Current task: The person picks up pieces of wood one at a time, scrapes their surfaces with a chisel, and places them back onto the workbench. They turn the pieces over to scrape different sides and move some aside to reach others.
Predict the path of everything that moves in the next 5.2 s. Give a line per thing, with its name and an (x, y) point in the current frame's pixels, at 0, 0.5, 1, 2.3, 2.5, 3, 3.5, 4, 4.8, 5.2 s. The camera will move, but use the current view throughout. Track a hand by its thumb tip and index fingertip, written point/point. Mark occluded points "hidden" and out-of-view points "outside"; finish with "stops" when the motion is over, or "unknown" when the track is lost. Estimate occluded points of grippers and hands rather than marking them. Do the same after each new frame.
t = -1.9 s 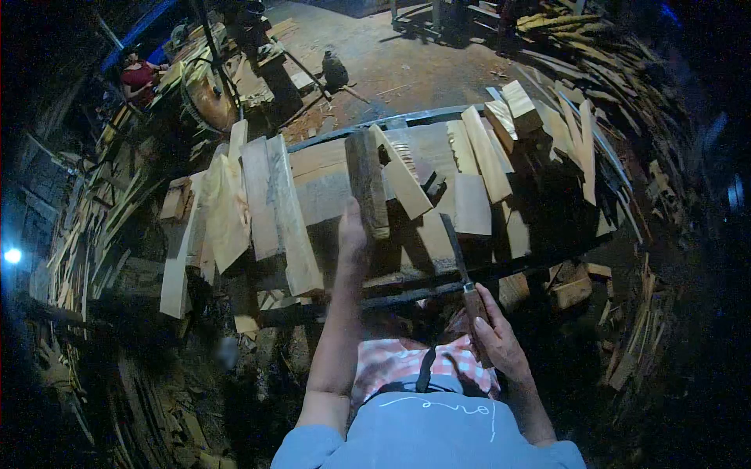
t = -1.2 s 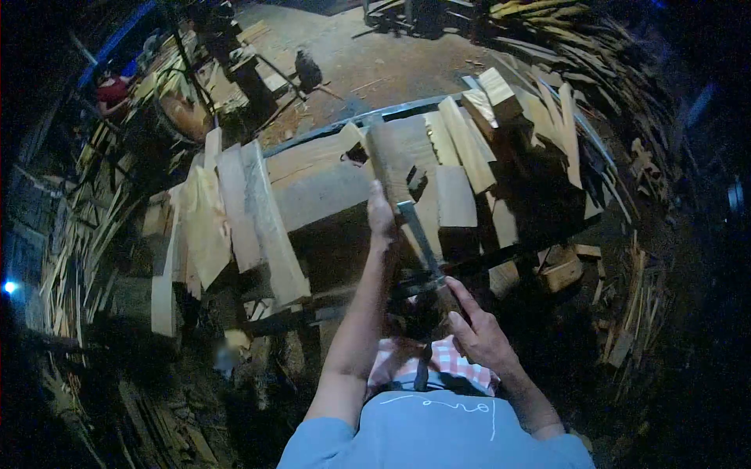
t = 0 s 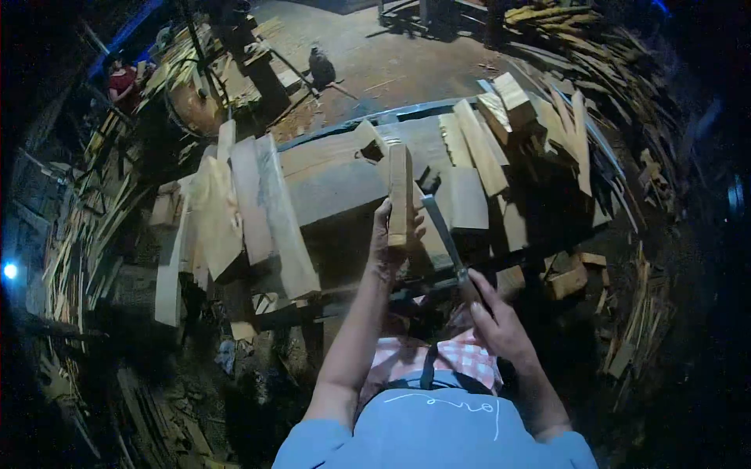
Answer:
wooden-handled chisel: (460, 270) (442, 278) (461, 196) (456, 201) (450, 236) (433, 281) (467, 195) (432, 287) (442, 274) (436, 266)
dark brown wood block: (400, 195) (408, 198) (406, 209) (419, 228) (382, 201) (375, 180) (405, 225) (364, 178) (372, 182) (380, 174)
left hand: (386, 199)/(407, 197) (388, 192)/(419, 198) (383, 204)/(415, 205) (395, 214)/(414, 207) (366, 200)/(392, 200) (360, 174)/(382, 176) (387, 212)/(415, 220) (347, 174)/(369, 171) (338, 166)/(373, 165) (353, 163)/(390, 171)
right hand: (478, 306)/(477, 268) (455, 310)/(454, 277) (473, 226)/(468, 204) (467, 234)/(465, 209) (469, 269)/(466, 236) (453, 318)/(450, 280) (478, 229)/(477, 200) (452, 324)/(446, 284) (466, 315)/(458, 279) (453, 303)/(449, 263)

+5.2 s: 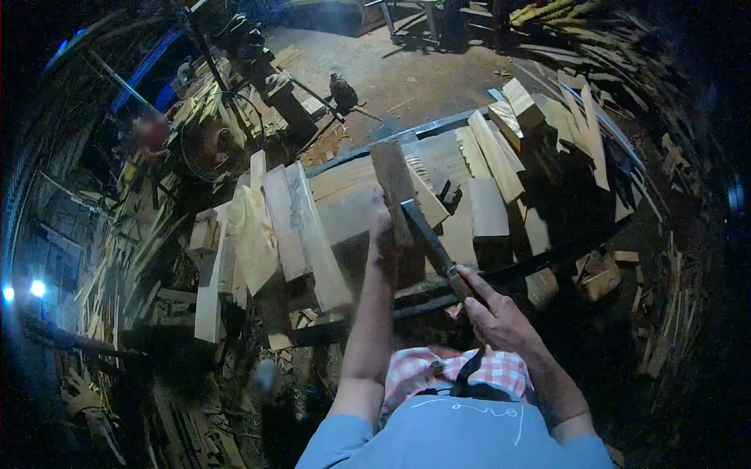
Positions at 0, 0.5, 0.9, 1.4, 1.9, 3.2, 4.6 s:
wooden-handled chisel: (452, 272) (454, 249) (478, 222) (459, 279) (520, 219) (513, 277) (540, 281)
dark brown wood block: (395, 191) (416, 213) (417, 213) (399, 198) (466, 207) (503, 144) (503, 144)
wide pale yellow board: (252, 238) (252, 238) (252, 238) (252, 238) (252, 238) (249, 239) (451, 163)
left hand: (373, 184)/(408, 188) (394, 204)/(427, 208) (390, 206)/(426, 212) (380, 193)/(400, 196) (446, 186)/(466, 199) (250, 250)/(252, 265) (445, 177)/(462, 169)
right hand: (470, 305)/(465, 269) (472, 279)/(466, 248) (491, 250)/(489, 223) (477, 308)/(472, 277) (525, 242)/(521, 222) (523, 301)/(522, 275) (547, 318)/(550, 286)

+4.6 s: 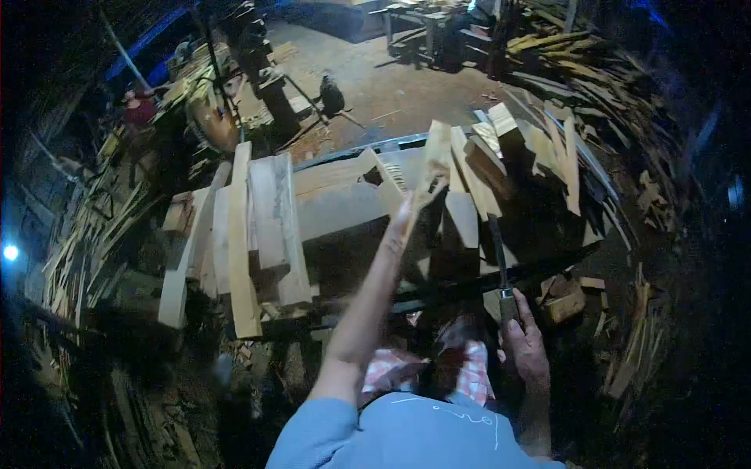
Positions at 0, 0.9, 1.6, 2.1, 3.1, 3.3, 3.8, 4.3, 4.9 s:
wooden-handled chisel: (506, 290) (488, 220) (485, 221) (472, 160) (517, 269) (514, 294) (485, 210) (491, 213) (509, 210)
wide pale yellow board: (431, 174) (443, 208) (441, 200) (447, 197) (450, 205) (450, 208) (450, 206) (445, 192) (447, 199)
left hand: (423, 185)/(440, 180) (430, 210)/(452, 203) (430, 213)/(444, 203) (433, 212)/(449, 204) (444, 224)/(432, 216) (436, 234)/(430, 227) (447, 247)/(436, 232) (465, 228)/(466, 248) (450, 244)/(445, 249)
right hand: (511, 325)/(515, 295) (500, 230)/(492, 211) (502, 241)/(494, 215) (463, 156)/(467, 164) (533, 293)/(529, 266) (530, 322)/(528, 293) (494, 225)/(491, 210) (495, 225)/(495, 210) (524, 264)/(528, 226)

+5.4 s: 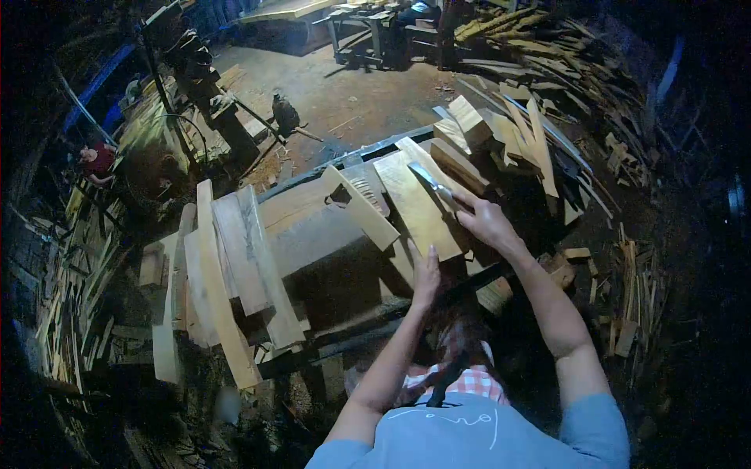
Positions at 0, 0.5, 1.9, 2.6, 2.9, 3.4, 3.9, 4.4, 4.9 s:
wooden-handled chisel: (444, 193) (437, 181) (412, 174) (490, 302) (475, 273) (442, 203) (460, 246) (416, 178) (485, 292)
right hand: (462, 214)/(457, 190) (450, 200)/(448, 184) (421, 180)/(422, 168) (519, 339)/(517, 315) (502, 305)/(500, 284) (461, 221)/(460, 206) (485, 272)/(480, 249) (428, 189)/(425, 176) (513, 326)/(510, 302)

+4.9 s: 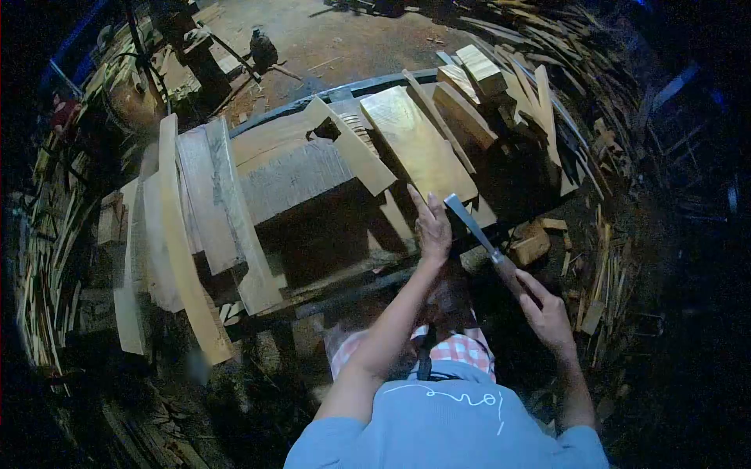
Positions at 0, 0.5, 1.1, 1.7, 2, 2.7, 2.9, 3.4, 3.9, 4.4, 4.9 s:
wooden-handled chisel: (495, 256) (427, 116) (412, 120) (489, 250) (450, 174) (410, 124) (472, 208) (464, 211) (423, 138) (447, 190) (406, 125)
right hand: (523, 297)/(521, 270) (444, 132)/(444, 119) (427, 136)/(426, 116) (520, 296)/(518, 270) (480, 211)/(479, 188) (422, 133)/(424, 122) (504, 245)/(500, 219) (498, 254)/(494, 229) (450, 157)/(450, 137) (474, 222)/(473, 198) (424, 139)/(424, 130)

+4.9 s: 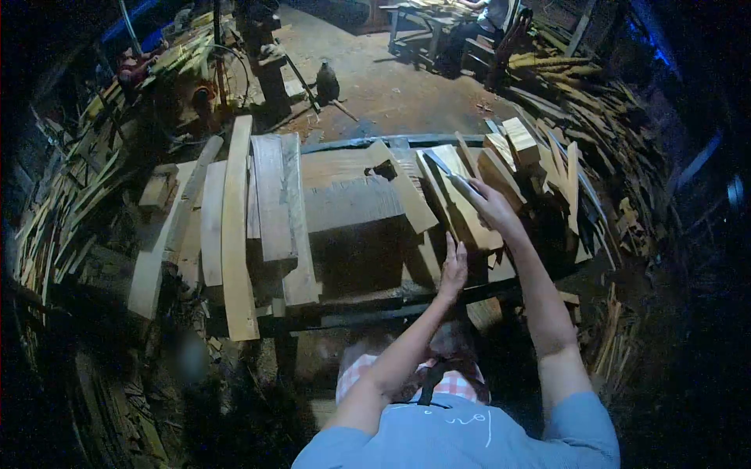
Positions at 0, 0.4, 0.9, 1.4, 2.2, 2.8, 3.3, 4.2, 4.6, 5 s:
wooden-handled chisel: (455, 178) (508, 299) (498, 287) (473, 226) (504, 279) (494, 279) (470, 225) (515, 233) (557, 288) (542, 300)
wide pale yellow board: (456, 198) (458, 198) (458, 197) (454, 194) (457, 198) (458, 199) (454, 198) (460, 200) (468, 181) (467, 188)
left hand: (462, 252)/(452, 231) (461, 246)/(445, 232) (461, 245)/(447, 234) (462, 246)/(445, 229) (461, 247)/(447, 233) (457, 246)/(448, 235) (460, 245)/(448, 234) (482, 243)/(468, 262) (468, 236)/(450, 230) (446, 249)/(436, 219)
right hand: (468, 191)/(469, 185) (529, 336)/(532, 316) (520, 323)/(521, 302) (495, 254)/(495, 236) (529, 316)/(528, 299) (521, 314)/(519, 293) (495, 254)/(493, 236) (531, 265)/(531, 251) (561, 322)/(562, 307) (548, 339)/(549, 321)

